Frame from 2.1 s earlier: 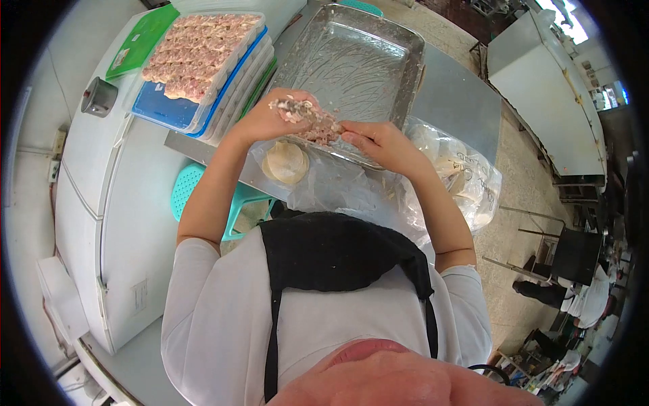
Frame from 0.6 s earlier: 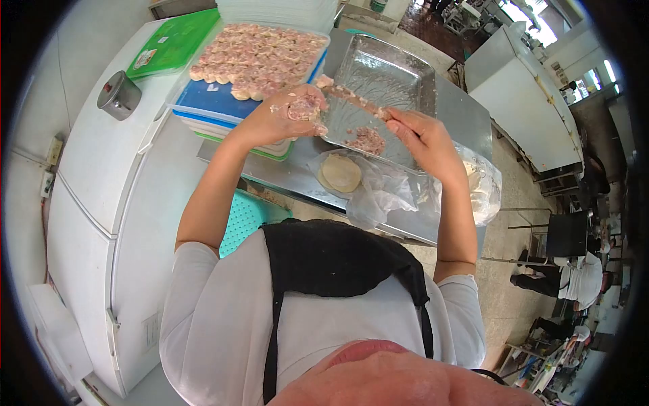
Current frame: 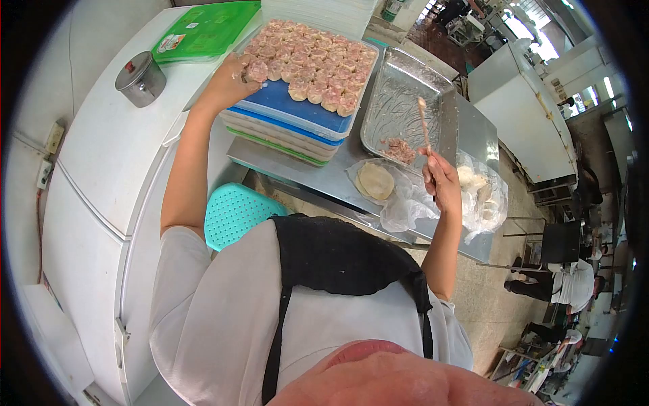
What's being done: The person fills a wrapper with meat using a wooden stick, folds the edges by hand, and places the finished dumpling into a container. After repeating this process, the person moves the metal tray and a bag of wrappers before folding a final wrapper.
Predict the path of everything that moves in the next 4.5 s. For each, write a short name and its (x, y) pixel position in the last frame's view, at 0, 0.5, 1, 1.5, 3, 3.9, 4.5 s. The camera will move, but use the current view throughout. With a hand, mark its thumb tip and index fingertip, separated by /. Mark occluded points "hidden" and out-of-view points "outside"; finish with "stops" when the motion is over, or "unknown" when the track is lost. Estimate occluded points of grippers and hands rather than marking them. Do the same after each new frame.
wooden spreading stick: (425, 130) (438, 139) (418, 164) (422, 153) (424, 135) (457, 141) (426, 145)
open-topped meat dumpling: (256, 71) (294, 83) hidden hidden hidden hidden hidden
round dumpling wrapper: hidden hidden (412, 179) (404, 183) (418, 122) (441, 132) (408, 138)
left hand: (258, 81)/(253, 55) (291, 84)/(291, 46) (404, 176)/(407, 171) (404, 178)/(408, 169) (407, 98)/(421, 107) (448, 141)/(448, 120) (416, 151)/(412, 140)
right hand: (430, 155)/(420, 149) (447, 156)/(434, 161) (428, 165)/(430, 166) (433, 156)/(429, 161) (435, 149)/(429, 143) (471, 151)/(461, 148) (440, 155)/(435, 151)

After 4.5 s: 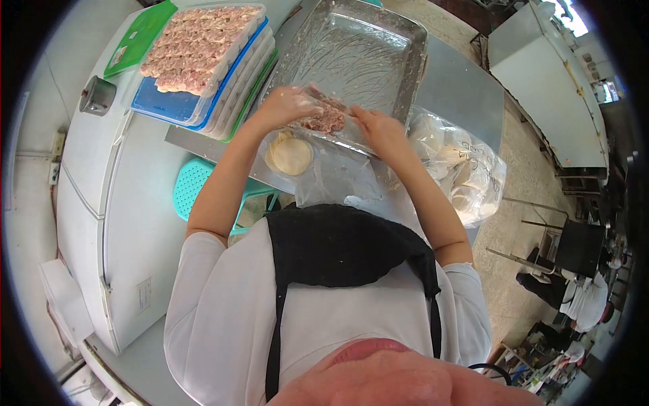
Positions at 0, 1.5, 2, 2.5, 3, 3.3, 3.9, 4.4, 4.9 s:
wooden spreading stick: (337, 106) (254, 85) (299, 97) (333, 133) (344, 117) (328, 122) (317, 122) (307, 123) (332, 131)
round dumpling wrapper: (301, 101) (137, 80) (158, 80) hidden hidden hidden hidden hidden hidden
left hand: (314, 116)/(311, 102) (140, 87)/(136, 66) (160, 77)/(152, 50) (261, 153)/(272, 139) (293, 160)/(297, 149) (290, 160)/(293, 153) (281, 144)/(284, 136) (275, 142)/(281, 134) (306, 150)/(312, 143)
right hand: (359, 118)/(356, 112) (251, 107)/(265, 95) (301, 119)/(305, 121) (350, 137)/(359, 139) (367, 119)/(370, 121) (344, 121)/(349, 121) (331, 127)/(338, 128) (320, 123)/(324, 126) (344, 128)/(356, 132)

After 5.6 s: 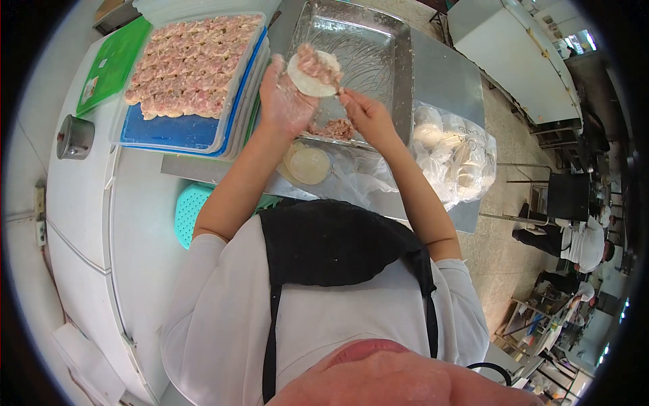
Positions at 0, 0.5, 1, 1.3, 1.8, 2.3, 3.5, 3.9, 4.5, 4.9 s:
wooden spreading stick: (333, 83) (328, 92) (325, 130) (351, 104) (347, 126) (355, 117) (235, 107) (334, 120) (319, 107) (366, 102)
round dumpling wrapper: (313, 73) (299, 90) (282, 94) (315, 108) (323, 121) (304, 123) (144, 117) (129, 110) (133, 114) hidden
left hand: (270, 52)/(312, 48) (259, 60)/(299, 64) (295, 100)/(276, 62) (327, 112)/(325, 77) (342, 134)/(341, 117) (330, 137)/(312, 121) (157, 137)/(154, 110) (131, 116)/(120, 89) (135, 120)/(125, 86) (289, 182)/(298, 166)
right hand: (348, 93)/(341, 100) (355, 111)/(358, 99) (339, 125)/(349, 126) (379, 111)/(373, 118) (376, 128)/(363, 117) (374, 118)/(374, 114) (254, 127)/(253, 108) (334, 139)/(333, 129) (332, 129)/(334, 121) (383, 101)/(394, 103)

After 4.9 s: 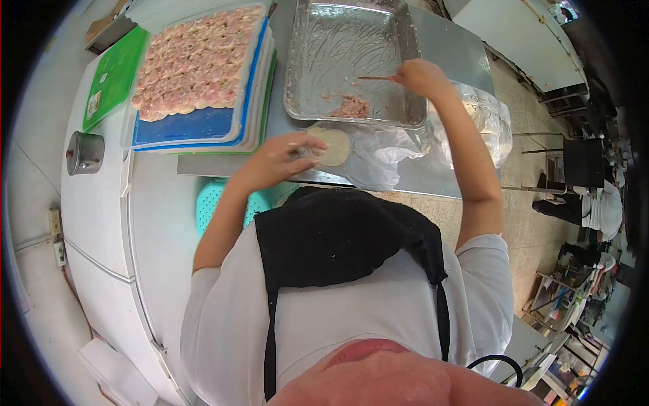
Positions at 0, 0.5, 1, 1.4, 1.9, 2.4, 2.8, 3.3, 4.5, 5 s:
wooden spreading stick: (377, 78) (353, 96) (364, 99) (369, 99) (339, 99) (346, 70) (379, 79) (393, 67) (377, 82) (288, 75)
round dumpling wrapper: (331, 147) (331, 147) (335, 146) (339, 145) (326, 144) (326, 64) (332, 77) (351, 70) (341, 79) (252, 79)
left hand: (312, 161)/(320, 144) (335, 153)/(334, 146) (337, 145)/(335, 137) (337, 134)/(336, 127) (318, 129)/(324, 121) (293, 42)/(326, 35) (295, 51)/(329, 51) (378, 75)/(364, 39) (360, 95)/(356, 72) (266, 95)/(259, 70)
right hand: (394, 75)/(405, 76) (370, 99)/(374, 97) (385, 96)/(385, 95) (387, 99)/(389, 99) (354, 97)/(355, 100) (367, 79)/(358, 78) (403, 87)/(397, 75) (422, 73)/(408, 74) (411, 89)/(400, 75) (321, 89)/(316, 77)

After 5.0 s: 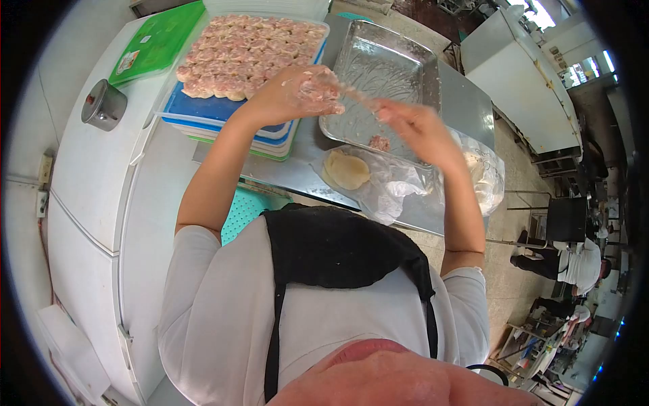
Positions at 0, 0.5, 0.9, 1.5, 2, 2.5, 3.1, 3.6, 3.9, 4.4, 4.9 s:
wooden spreading stick: (357, 96) (295, 65) (314, 83) (359, 109) (356, 111) (365, 122) (389, 116) (412, 127) (416, 131) (417, 122) (404, 134)
round dumpling wrapper: (317, 89) (253, 81) (173, 77) (174, 82) (172, 84) hidden hidden hidden hidden hidden hidden
left hand: (337, 107)/(332, 83) (264, 101)/(268, 72) (176, 92)/(177, 70) (170, 85)/(169, 62) (175, 87)/(174, 64) (199, 88)/(202, 56) (223, 103)/(222, 65) (281, 119)/(277, 78) (293, 102)/(287, 65) (331, 122)/(330, 90) (358, 178)/(361, 169)
right hand: (383, 116)/(377, 105) (317, 85)/(316, 68) (328, 105)/(331, 94) (362, 131)/(362, 124) (358, 134)/(358, 124) (373, 145)/(372, 136) (404, 139)/(401, 128) (429, 146)/(423, 137) (431, 148)/(424, 137) (437, 131)/(429, 126) (418, 134)/(423, 136)

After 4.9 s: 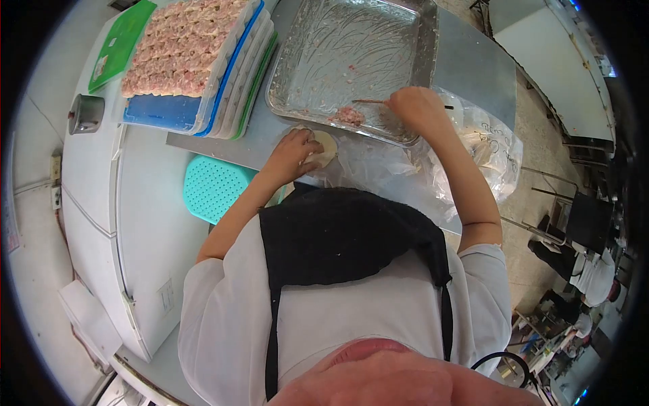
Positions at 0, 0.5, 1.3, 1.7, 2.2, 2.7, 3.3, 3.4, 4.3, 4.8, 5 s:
wooden spreading stick: (373, 101) (346, 118) (345, 67) (360, 85) (378, 95) (350, 94) (308, 114) (256, 128) (317, 106) (313, 113) (314, 108)
round dumpling wrapper: (320, 148) (318, 155) (313, 53) (313, 70) (330, 80) (318, 87) (264, 108) (238, 108) (187, 107) stops
left hand: (315, 157)/(318, 146) (320, 141)/(325, 134) (269, 38)/(314, 29) (276, 40)/(319, 44) (355, 95)/(360, 57) (341, 101)/(330, 87) (285, 128)/(281, 103) (256, 129)/(251, 101) (188, 120)/(186, 74) (189, 115)/(187, 71) (185, 109)/(176, 69)
right hand: (391, 102)/(401, 104) (359, 120)/(369, 123) (363, 83)/(360, 74) (385, 103)/(384, 84) (409, 113)/(397, 101) (386, 105)/(380, 94) (346, 133)/(338, 109) (301, 137)/(297, 111) (322, 143)/(330, 126) (320, 147)/(330, 133) (323, 138)/(331, 126)

